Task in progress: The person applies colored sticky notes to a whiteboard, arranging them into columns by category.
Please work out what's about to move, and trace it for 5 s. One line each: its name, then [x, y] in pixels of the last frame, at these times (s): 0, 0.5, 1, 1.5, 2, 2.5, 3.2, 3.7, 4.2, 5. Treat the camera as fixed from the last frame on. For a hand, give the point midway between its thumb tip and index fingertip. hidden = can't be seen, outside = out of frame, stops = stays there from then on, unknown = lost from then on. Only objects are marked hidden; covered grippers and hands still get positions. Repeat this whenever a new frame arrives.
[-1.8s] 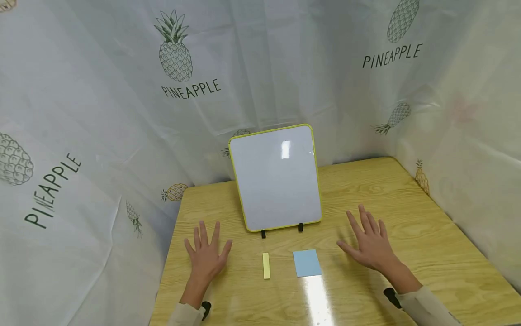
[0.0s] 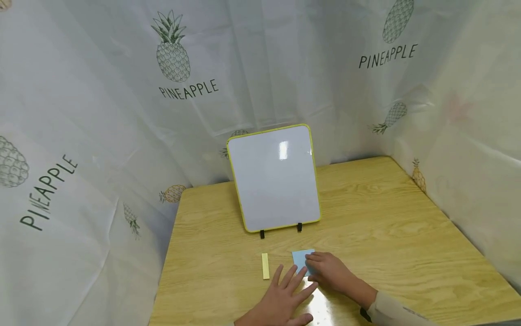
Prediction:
blue square sticky note: [303, 261] [303, 260] [303, 258] [303, 255] [302, 252] [303, 248] [302, 243] [295, 221] [293, 217] [273, 192]
left hand: [317, 305] [318, 302] [320, 303] [321, 300] [325, 296] [326, 298] unknown
right hand: [310, 274] [312, 277] [312, 269] [309, 266] [311, 260] [309, 248] [311, 240] [303, 225] [300, 213] [284, 196]

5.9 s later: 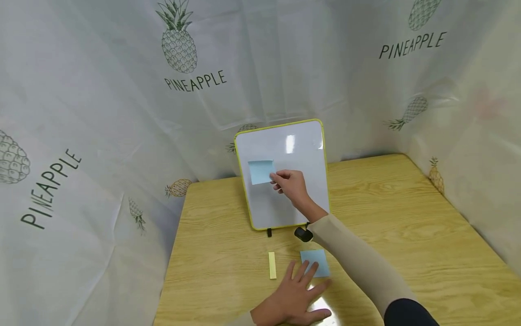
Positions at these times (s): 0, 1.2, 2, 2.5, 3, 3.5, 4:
left hand: [333, 302] [263, 213] [245, 158] stops
right hand: [272, 176] [269, 171] [270, 172] [268, 172] [268, 172] [270, 152] [256, 140]

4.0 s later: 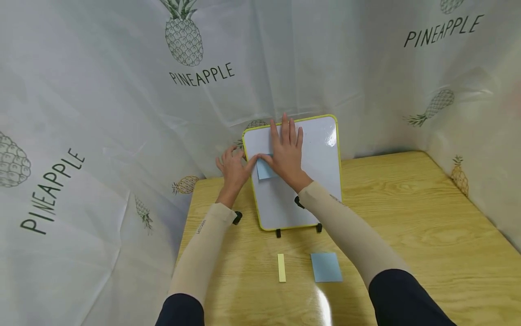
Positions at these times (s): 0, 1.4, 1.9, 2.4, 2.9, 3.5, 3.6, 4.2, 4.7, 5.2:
left hand: [252, 160] [251, 159] [252, 160] [252, 160] [250, 154] [260, 185] [264, 198] [293, 250] [318, 276] [332, 293]
right hand: [265, 138] [284, 135] [291, 135] [297, 135] [315, 165] [335, 209] [337, 215] [334, 248] [331, 264] [331, 273]

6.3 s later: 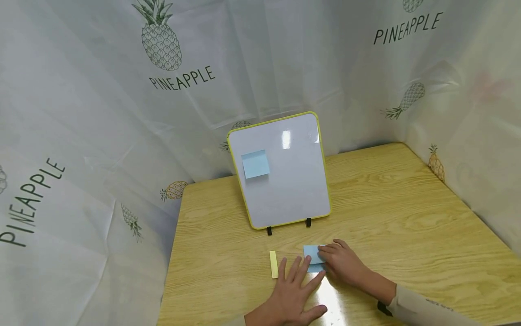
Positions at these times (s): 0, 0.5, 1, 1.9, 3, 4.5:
blue square sticky note: [315, 254] [314, 252] [314, 249] [317, 243] [313, 208] [285, 211]
right hand: [324, 265] [324, 260] [324, 257] [325, 242] [326, 217] [297, 205]

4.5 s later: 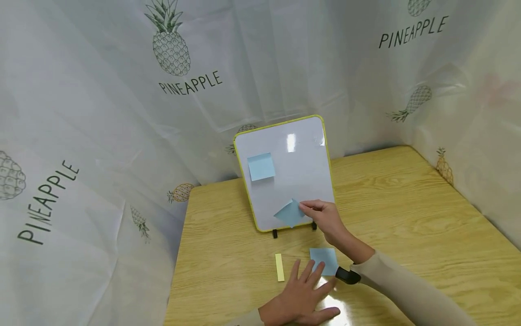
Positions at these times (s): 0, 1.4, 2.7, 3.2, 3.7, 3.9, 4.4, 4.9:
blue square sticky note: [291, 213] [275, 203] [267, 202] stops
left hand: [341, 301] [253, 222] [249, 191] stops
right hand: [303, 207] [288, 206] [277, 204] [277, 206] [277, 206] [279, 206] [277, 183] [272, 180]

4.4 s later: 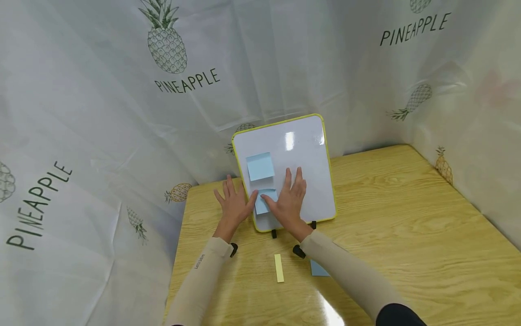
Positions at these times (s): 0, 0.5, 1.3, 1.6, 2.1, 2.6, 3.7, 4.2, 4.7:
left hand: [249, 188] [249, 189] [250, 188] [250, 188] [250, 189] [246, 188] [249, 242] [256, 254] [257, 258]
right hand: [276, 183] [271, 180] [281, 177] [287, 175] [290, 176] [293, 178] [286, 230] [275, 259] [276, 274]

